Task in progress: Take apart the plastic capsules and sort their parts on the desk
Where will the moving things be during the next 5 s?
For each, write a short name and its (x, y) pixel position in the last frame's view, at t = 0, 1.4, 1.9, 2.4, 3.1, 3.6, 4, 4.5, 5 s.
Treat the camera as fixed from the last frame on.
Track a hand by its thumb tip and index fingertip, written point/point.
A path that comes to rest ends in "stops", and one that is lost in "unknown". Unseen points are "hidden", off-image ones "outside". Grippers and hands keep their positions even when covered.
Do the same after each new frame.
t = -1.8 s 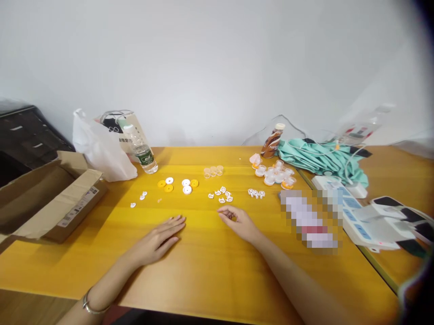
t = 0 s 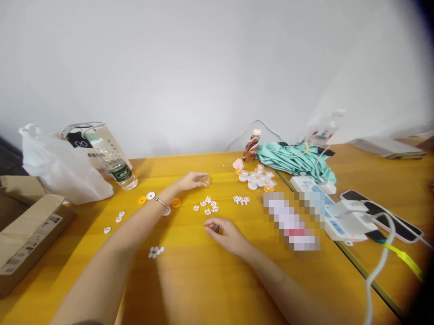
clear plastic capsule cap: hidden hidden (215, 227) (199, 236) (199, 240) stops
white plastic disc: hidden hidden (213, 231) (199, 241) stops
left hand: (209, 184)/(209, 174) (209, 314)/(217, 264) (170, 279)/(176, 243) (179, 258)/(188, 237) (202, 245)/(205, 234) (201, 249)/(204, 226) (200, 249)/(202, 225) (203, 251)/(199, 222) (203, 251)/(203, 227)
right hand: (206, 228)/(204, 228) (248, 183)/(252, 175) (216, 232)/(216, 219) (201, 244)/(200, 227) (201, 248)/(197, 238) (200, 248)/(198, 238) stops

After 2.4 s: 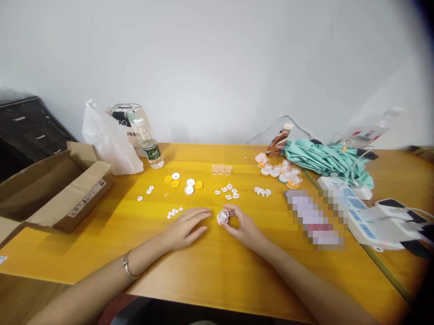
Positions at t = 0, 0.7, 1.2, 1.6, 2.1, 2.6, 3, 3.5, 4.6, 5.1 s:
clear plastic capsule cap: (224, 215) (223, 218) (223, 219) (223, 218) (223, 219) (222, 219) (222, 219) (223, 219) (223, 220) (207, 181)
left hand: (205, 230)/(213, 214) (225, 223)/(228, 215) (225, 226)/(230, 206) (224, 225)/(227, 206) (226, 228)/(224, 203) (226, 228)/(228, 207) (228, 231)/(226, 205) (227, 228)/(228, 207) (227, 227)/(229, 209) (210, 183)/(211, 175)
right hand: (224, 222)/(223, 208) (223, 227)/(219, 218) (221, 226)/(220, 218) (220, 227)/(221, 218) stops

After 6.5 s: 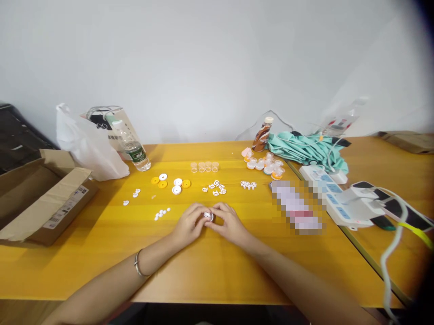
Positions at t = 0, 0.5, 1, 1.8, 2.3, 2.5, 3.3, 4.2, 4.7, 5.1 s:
white plastic disc: (209, 217) (208, 219) (205, 231) (211, 217) stops
white slotted plastic insert: (207, 215) (206, 216) (200, 207) (204, 204) (206, 198) (202, 180) (210, 188) (206, 174) (206, 170) (207, 169)
left hand: (207, 217)/(211, 214) (204, 217)/(209, 214) (205, 208)/(199, 206) (205, 209)/(205, 201) (208, 208)/(208, 197) (205, 192)/(204, 179) (202, 192)/(210, 185) (204, 179)/(205, 173) (205, 176)/(208, 170) (204, 173)/(203, 172)
right hand: (206, 223)/(204, 214) (204, 225)/(204, 221) (202, 241)/(205, 227) (209, 224)/(211, 207) (212, 199)/(210, 196) (209, 183)/(205, 179) (210, 188)/(201, 185) (210, 170)/(207, 171) (209, 166)/(213, 168) (207, 175)/(211, 174)

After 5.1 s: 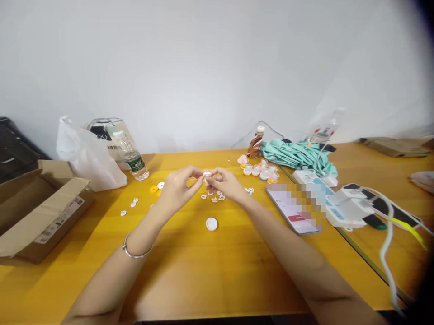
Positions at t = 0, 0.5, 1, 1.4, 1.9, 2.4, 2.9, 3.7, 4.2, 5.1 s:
white slotted plastic insert: (207, 174) (206, 184) (203, 181) (206, 176) (208, 183) (212, 185) (207, 179) (216, 191) (212, 196) hidden
small white plastic gear: hidden hidden hidden hidden hidden hidden hidden (200, 204) (204, 204) (239, 186)
left hand: (203, 178)/(203, 177) (204, 185)/(202, 187) (200, 181)/(201, 182) (203, 185)/(208, 176) (202, 190)/(212, 178) (209, 190)/(217, 182) (206, 185)/(208, 178) (201, 207)/(201, 202) (205, 209)/(207, 201) (205, 212)/(209, 203)
right hand: (206, 181)/(210, 180) (211, 194)/(212, 192) (205, 182)/(204, 180) (206, 180)/(207, 177) (208, 180)/(204, 179) (212, 177)/(211, 181) (208, 176)/(208, 178) (216, 193)/(216, 195) (210, 194)/(210, 192) (237, 183)/(235, 182)

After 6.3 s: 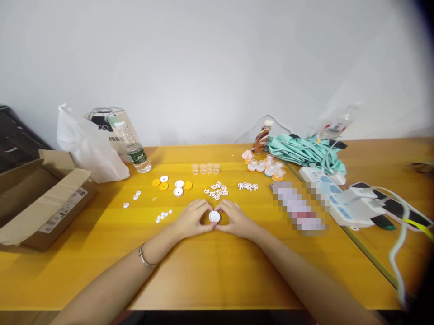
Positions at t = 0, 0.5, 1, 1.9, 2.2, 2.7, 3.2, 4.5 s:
white plastic disc: (214, 217) (197, 196) (189, 194) (187, 191) stops
left hand: (215, 223)/(214, 214) (199, 201)/(196, 196) (190, 196)/(185, 191) (212, 218)/(214, 216) (213, 216)/(211, 217) (209, 215)/(210, 216) (210, 217)/(208, 216) (209, 216)/(214, 216)

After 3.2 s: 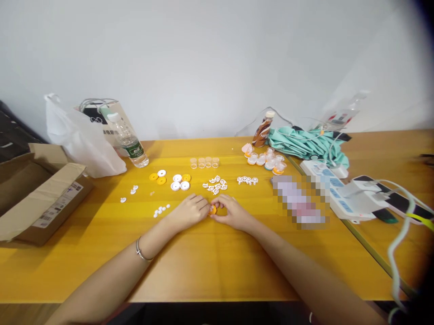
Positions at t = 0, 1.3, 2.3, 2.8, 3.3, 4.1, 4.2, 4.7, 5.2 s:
small white plastic pin: hidden (210, 211) (208, 213) hidden hidden (167, 207) hidden hidden hidden
left hand: (208, 211)/(207, 210) (208, 210)/(213, 211) (206, 213)/(212, 214) (194, 200)/(196, 201) (166, 216)/(168, 215) (167, 210)/(165, 208) (172, 208)/(170, 208) (211, 215)/(212, 216) (207, 214)/(207, 213)

